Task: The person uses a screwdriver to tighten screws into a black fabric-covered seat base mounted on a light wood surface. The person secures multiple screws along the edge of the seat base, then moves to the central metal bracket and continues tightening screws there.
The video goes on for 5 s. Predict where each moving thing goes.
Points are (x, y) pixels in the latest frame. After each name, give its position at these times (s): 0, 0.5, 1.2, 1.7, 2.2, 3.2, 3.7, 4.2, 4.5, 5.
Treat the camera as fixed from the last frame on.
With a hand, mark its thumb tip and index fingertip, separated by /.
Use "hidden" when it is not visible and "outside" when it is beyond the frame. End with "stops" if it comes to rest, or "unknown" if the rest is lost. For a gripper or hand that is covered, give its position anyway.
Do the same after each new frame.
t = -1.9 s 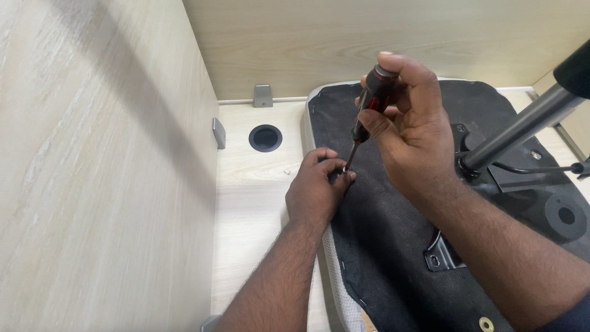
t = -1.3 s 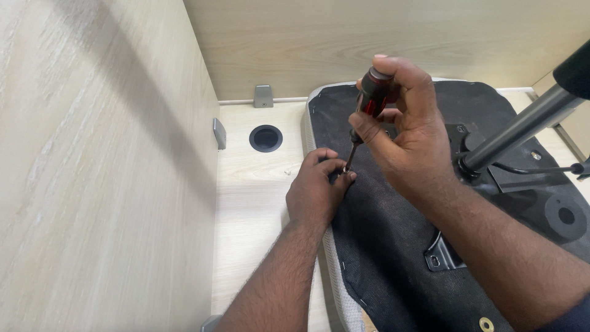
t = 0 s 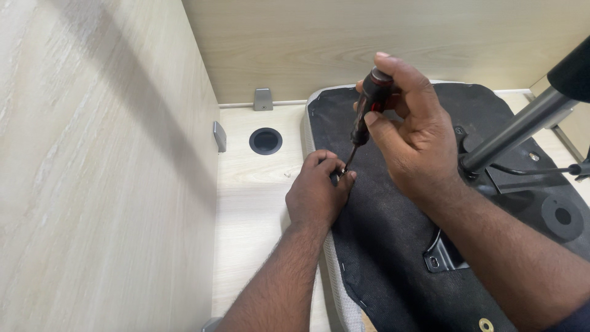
right hand: (375, 116)/(382, 68) (366, 111)/(384, 66) (352, 112)/(380, 53) (365, 110)/(380, 59) (363, 102)/(375, 50) (346, 112)/(368, 56) (346, 118)/(374, 59) (355, 111)/(375, 57) (349, 113)/(369, 64) (360, 111)/(374, 62)

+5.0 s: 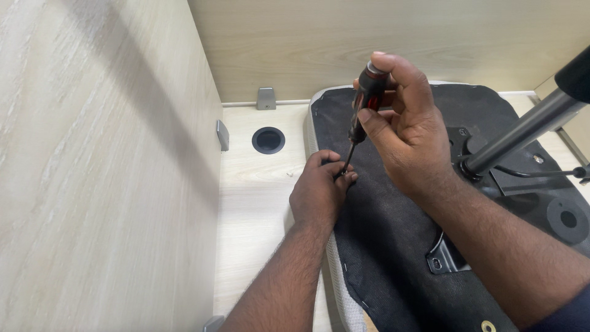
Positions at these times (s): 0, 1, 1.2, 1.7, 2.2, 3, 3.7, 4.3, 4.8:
right hand: (365, 112)/(379, 64) (346, 126)/(375, 69) (355, 114)/(377, 68) (345, 122)/(375, 62) (352, 115)/(379, 60) (368, 113)/(383, 66) (351, 118)/(378, 62) (345, 130)/(367, 74) (350, 124)/(370, 66)

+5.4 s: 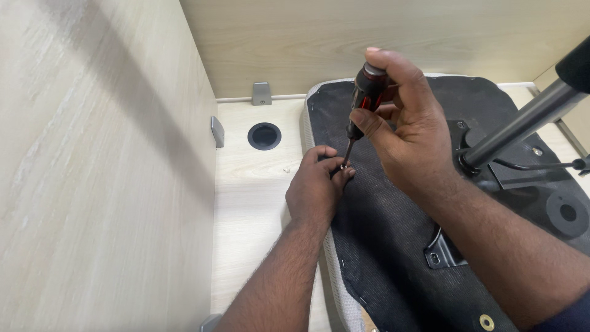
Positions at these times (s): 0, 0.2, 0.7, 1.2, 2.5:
right hand: (353, 113)/(368, 60) (345, 125)/(365, 68) (359, 106)/(378, 55) (357, 111)/(378, 52) (346, 117)/(373, 54)

